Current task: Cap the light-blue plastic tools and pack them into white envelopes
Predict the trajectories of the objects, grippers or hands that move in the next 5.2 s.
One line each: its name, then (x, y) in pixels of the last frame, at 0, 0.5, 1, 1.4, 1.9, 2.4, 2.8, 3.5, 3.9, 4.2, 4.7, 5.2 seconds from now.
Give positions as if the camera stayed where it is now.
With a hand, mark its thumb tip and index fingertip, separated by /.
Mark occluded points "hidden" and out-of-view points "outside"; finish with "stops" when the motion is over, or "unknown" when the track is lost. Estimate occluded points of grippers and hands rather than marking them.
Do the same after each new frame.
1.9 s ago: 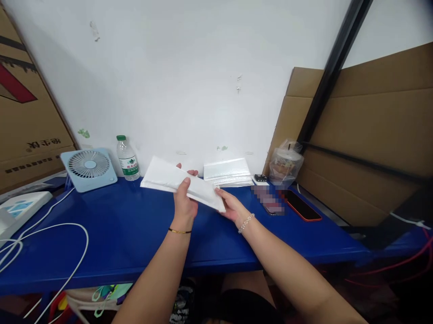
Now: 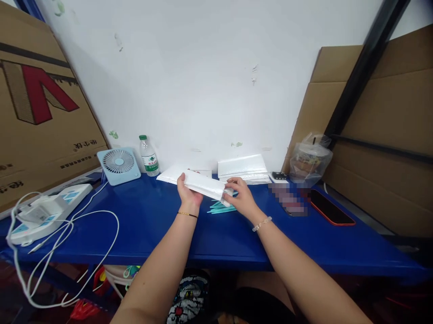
white padded envelope: (204, 185) (200, 179) (166, 163) (179, 196) stops
bunch of light-blue plastic tools: (221, 208) (221, 208) (227, 204) (227, 204) (234, 202) (221, 203) stops
light-blue plastic tool: hidden hidden hidden hidden (239, 181) (229, 190) (231, 193) (231, 193) hidden hidden hidden hidden
left hand: (185, 174)/(190, 172) (193, 170)/(200, 169) (174, 156)/(169, 147) (204, 193)/(199, 176) (235, 213)/(234, 201) (224, 191)/(226, 192) (227, 198)/(227, 195) (223, 194)/(222, 194) (229, 198)/(227, 200) (228, 197)/(227, 189) (230, 206)/(233, 203) (228, 201)/(232, 199)
right hand: (224, 194)/(224, 189) (227, 197)/(221, 190) (239, 197)/(238, 198) (240, 197)/(239, 197) (255, 184)/(253, 188) (245, 191)/(243, 192) (245, 201)/(246, 200) (245, 197)/(246, 197) (242, 199)/(246, 199) (249, 194)/(249, 194) (245, 206)/(246, 204) (246, 207)/(246, 207)

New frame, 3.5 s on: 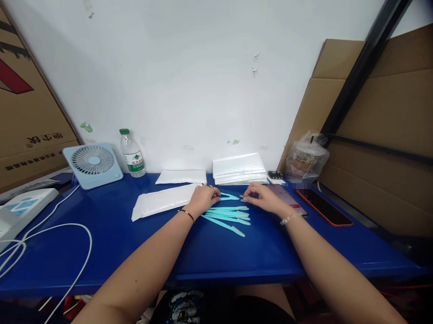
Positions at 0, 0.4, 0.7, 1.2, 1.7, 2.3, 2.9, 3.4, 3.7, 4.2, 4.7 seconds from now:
left hand: (221, 197)/(219, 197) (227, 201)/(225, 204) (227, 200)/(225, 191) (229, 211)/(231, 207) (226, 205)/(230, 202) (224, 203)/(224, 201) (228, 205)/(225, 205) (229, 209)/(229, 203) (231, 214)/(228, 212) (229, 212)/(230, 202) (227, 206)/(226, 207)
right hand: (245, 200)/(246, 200) (242, 202)/(245, 203) (249, 196)/(249, 196) (246, 211)/(246, 208) (246, 211)/(246, 211) (248, 203)/(248, 203) (247, 204)/(250, 204) (245, 217)/(244, 215) (242, 213)/(244, 213) (244, 218)/(245, 215) (244, 206)/(246, 207)

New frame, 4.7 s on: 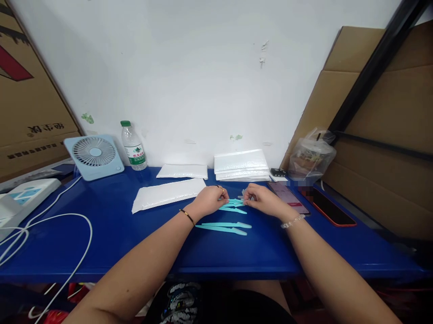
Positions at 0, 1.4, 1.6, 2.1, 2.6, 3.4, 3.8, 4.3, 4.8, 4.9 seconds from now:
light-blue plastic tool: (223, 229) (217, 230) (230, 202) (232, 189) (228, 188) (229, 190) (231, 194) hidden hidden hidden
left hand: (228, 201)/(227, 203) (231, 208)/(231, 198) (231, 200)/(230, 203) (225, 186)/(224, 199) (223, 188)/(221, 193) (223, 191)/(223, 192) (225, 201)/(223, 202) (226, 196)/(224, 200) (223, 192)/(223, 190) (224, 197)/(223, 193)
right hand: (245, 202)/(247, 203) (237, 229)/(239, 228) (241, 205)/(241, 206) (250, 188)/(249, 187) (251, 183)/(249, 182) (250, 191)/(251, 193) (255, 206)/(253, 206) (249, 196)/(247, 199) (248, 197)/(246, 198) (249, 201)/(248, 201)

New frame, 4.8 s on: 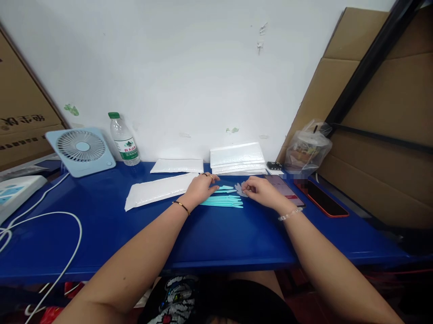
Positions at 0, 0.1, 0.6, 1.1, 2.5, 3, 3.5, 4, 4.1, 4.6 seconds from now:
left hand: (219, 187)/(219, 185) (220, 192)/(219, 187) (217, 189)/(215, 195) (220, 188)/(220, 192) (225, 192)/(222, 193) (221, 199)/(220, 196) (222, 191)/(219, 192) (225, 190)/(221, 191) (224, 190)/(220, 191) (225, 204)/(221, 203)
right hand: (244, 192)/(242, 192) (246, 195)/(244, 195) (249, 185)/(244, 186) (241, 187)/(237, 187) (239, 190)/(237, 192) (249, 202)/(243, 201) (249, 185)/(247, 182) (240, 187)/(239, 186) (240, 186)/(238, 185) (247, 191)/(246, 193)

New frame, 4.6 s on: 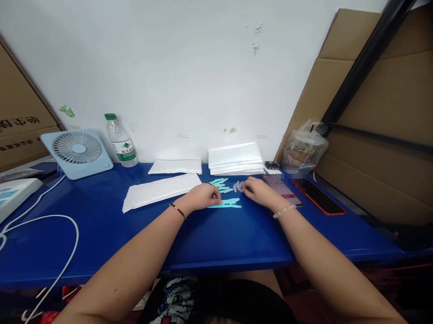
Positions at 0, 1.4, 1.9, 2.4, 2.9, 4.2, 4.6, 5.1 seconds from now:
left hand: (222, 204)/(219, 203) (222, 188)/(214, 200) (224, 191)/(220, 200) (224, 191)/(220, 200) (216, 186)/(213, 189) (216, 185)/(219, 182) (220, 201)/(219, 197) (217, 189)/(216, 191)
right hand: (245, 191)/(244, 193) (244, 180)/(241, 180) (239, 183)/(236, 183) (240, 182)/(234, 180) (237, 191)/(233, 192) (244, 177)/(243, 178) (239, 187)/(240, 188) (242, 179)/(241, 178)

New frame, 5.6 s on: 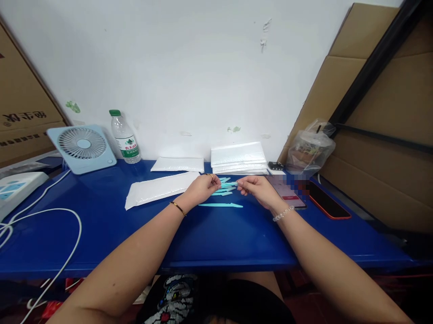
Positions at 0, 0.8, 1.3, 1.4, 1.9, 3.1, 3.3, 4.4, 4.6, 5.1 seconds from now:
white padded envelope: (163, 189) (163, 189) (163, 189) (163, 189) (163, 189) (163, 189) (163, 189) (164, 191) (168, 185) (193, 181)
bunch of light-blue plastic tools: (225, 187) (225, 187) (225, 187) (225, 187) (225, 187) (234, 212) (234, 216) hidden hidden hidden
light-blue plastic tool: (222, 205) (230, 200) (229, 185) (229, 185) (231, 186) hidden hidden hidden hidden hidden
left hand: (221, 187)/(220, 187) (221, 198)/(219, 202) (222, 187)/(219, 192) (222, 187)/(219, 192) (222, 187)/(219, 192) (222, 209)/(222, 203) (222, 207)/(223, 198) (196, 210)/(191, 178) (175, 202)/(170, 175) (190, 167)/(204, 174)
right hand: (238, 183)/(236, 185) (245, 182)/(244, 184) (247, 176)/(247, 182) (245, 177)/(245, 183) (243, 183)/(239, 180) (236, 207)/(231, 201) (237, 205)/(229, 196) (277, 205)/(272, 205) (270, 212)/(266, 211) (312, 206)/(298, 221)

